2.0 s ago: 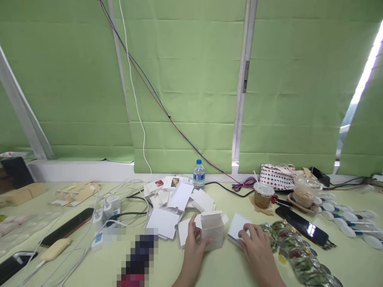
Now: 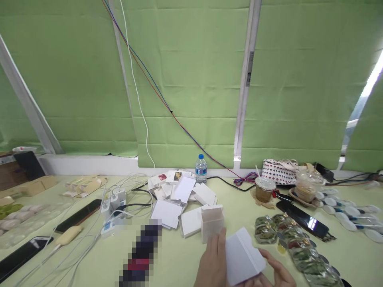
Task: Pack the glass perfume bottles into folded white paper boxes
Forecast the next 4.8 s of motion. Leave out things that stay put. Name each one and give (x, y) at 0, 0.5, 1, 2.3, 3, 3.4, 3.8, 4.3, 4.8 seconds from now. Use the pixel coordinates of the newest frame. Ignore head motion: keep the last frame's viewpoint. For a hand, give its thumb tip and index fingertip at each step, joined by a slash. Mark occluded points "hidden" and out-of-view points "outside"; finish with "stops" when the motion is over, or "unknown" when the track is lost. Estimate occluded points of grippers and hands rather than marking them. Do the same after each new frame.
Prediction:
white paper box with white flower picture: (212, 225) (212, 225) (218, 236) (225, 239) (224, 232) (223, 232) (229, 240) (233, 251) (238, 252)
white cardboard box liner: (244, 256) (253, 244) (216, 211) (224, 226) (225, 225) (223, 220) hidden hidden hidden
left hand: (241, 273)/(225, 231) (214, 246)/(206, 230) (210, 241)/(208, 215) (215, 245)/(218, 224) (215, 242)/(219, 222) (213, 239)/(213, 216) (213, 241)/(217, 230) (215, 250)/(227, 250) (226, 253)/(227, 241)

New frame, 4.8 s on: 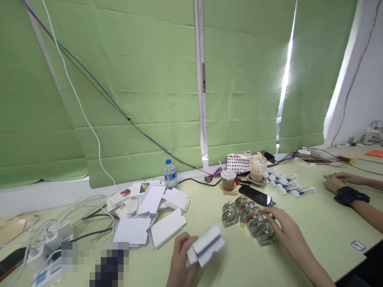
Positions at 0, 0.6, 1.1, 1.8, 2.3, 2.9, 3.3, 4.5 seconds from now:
white paper box with white flower picture: (206, 246) (196, 229) (195, 228) (183, 226) stops
white cardboard box liner: hidden (196, 224) (194, 220) (183, 217) stops
round glass perfume bottle: (229, 208) (224, 201) (224, 201) (211, 236) (210, 243) (204, 253) stops
left hand: (197, 251)/(197, 239) (192, 238)/(189, 229) (190, 237)/(187, 230) (182, 233)/(170, 221) (211, 249)/(209, 232) (207, 260)/(206, 241) (216, 278)/(220, 271) (228, 266)/(236, 259)
right hand: (266, 214)/(261, 212) (225, 198)/(224, 193) (225, 199)/(223, 194) (216, 231)/(209, 226) (243, 210)/(239, 211) (242, 216)/(240, 213) (248, 237)/(246, 241) (250, 257)/(239, 247)

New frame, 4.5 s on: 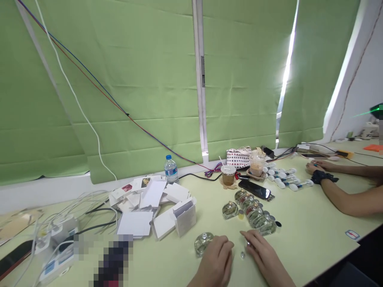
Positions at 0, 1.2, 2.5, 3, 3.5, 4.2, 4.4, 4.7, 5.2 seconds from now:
white paper box with white flower picture: (186, 218) (186, 218) (186, 218) (186, 218) (186, 218) (186, 218) (186, 218) (183, 222) (198, 224)
white cardboard box liner: (184, 207) (184, 207) (184, 207) (184, 207) (184, 207) (184, 207) (184, 207) (183, 213) (197, 220)
round glass perfume bottle: (204, 244) (212, 257) (211, 257) (208, 251) (211, 252) (208, 253) (209, 255) (208, 254) (199, 206)
small clear perfume cap: (243, 255) (243, 255) (243, 255) (243, 255) (244, 246) (204, 248) hidden hidden hidden
left hand: (227, 255)/(235, 248) (218, 257)/(214, 248) (218, 258)/(213, 249) (218, 260)/(212, 249) (215, 261)/(211, 250) (216, 264)/(213, 248) (203, 254)/(197, 235) (184, 228)/(176, 217) (187, 236)/(186, 211)
right hand: (248, 247)/(238, 237) (212, 228)/(212, 230) (209, 236)/(210, 237) (212, 247)/(211, 238) (245, 245)/(243, 238) (215, 247)/(204, 236) (218, 251)/(207, 237) (219, 249)/(207, 237) (209, 208)/(203, 195)

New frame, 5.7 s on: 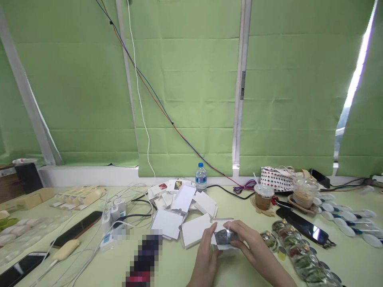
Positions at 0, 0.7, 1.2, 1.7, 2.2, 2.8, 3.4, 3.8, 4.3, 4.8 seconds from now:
white paper box with white flower picture: (224, 242) (224, 240) (225, 239) (229, 239) (228, 239) (226, 242) (226, 240) (228, 241) (230, 245) (233, 207)
left hand: (216, 251)/(216, 225) (217, 248)/(209, 228) (220, 246)/(210, 231) (221, 249)/(222, 237) (220, 248)/(225, 235) (217, 239)/(218, 228) (215, 240)/(219, 232) (214, 243)/(224, 234) (221, 250)/(218, 235) (206, 239)/(209, 223)
right hand: (236, 239)/(224, 228) (230, 236)/(222, 235) (232, 239)/(223, 232) (232, 230)/(232, 221) (237, 226)/(234, 215) (234, 229)/(228, 228) (236, 231)/(227, 227) (239, 235)/(227, 228) (237, 241)/(224, 229) (239, 205)/(230, 197)

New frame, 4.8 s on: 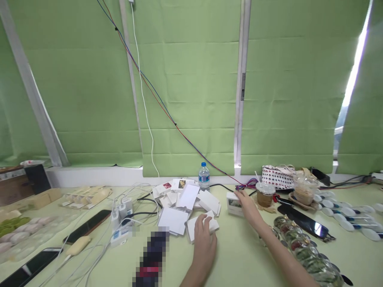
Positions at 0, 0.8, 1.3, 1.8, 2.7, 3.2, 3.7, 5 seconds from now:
white cardboard box liner: (201, 226) (212, 228) (199, 223) (202, 230) (202, 237) (207, 242) (220, 224) (247, 223)
white paper box with yellow flower picture: (183, 183) (183, 183) (183, 183) (193, 199) (229, 249) (236, 266) (236, 266) (219, 245)
white cardboard box liner: (188, 197) (188, 197) (188, 199) (193, 205) stops
left hand: (211, 235)/(213, 219) (222, 242)/(224, 232) (207, 238)/(212, 227) (223, 252)/(215, 234) (203, 238)/(203, 223) (206, 247)/(198, 220) (208, 221)/(204, 211) (210, 220)/(209, 222)
right hand: (242, 202)/(233, 194) (183, 220)/(186, 218) (188, 201)/(189, 197) (174, 188)/(176, 184) (217, 235)/(223, 216) (238, 228)/(233, 227) (234, 224)/(226, 212) (235, 225)/(229, 216)

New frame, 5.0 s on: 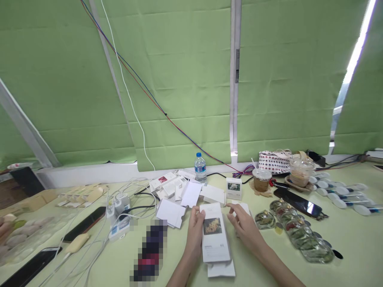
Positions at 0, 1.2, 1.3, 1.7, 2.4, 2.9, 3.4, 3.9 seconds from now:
white paper box with yellow flower picture: (214, 234) (213, 207) (214, 205) (215, 204) (215, 204) (215, 205) (223, 229) (223, 225)
left hand: (205, 210)/(204, 212) (212, 222)/(206, 202) (211, 221)/(207, 202) (212, 223)/(209, 205) (220, 233)/(210, 210) (221, 235)/(212, 212) (221, 233)/(204, 203) (219, 236)/(215, 210)
right hand: (230, 213)/(224, 204) (229, 226)/(221, 199) (228, 222)/(221, 199) (227, 216)/(223, 202) (227, 216)/(224, 206) (232, 212)/(227, 199) unknown

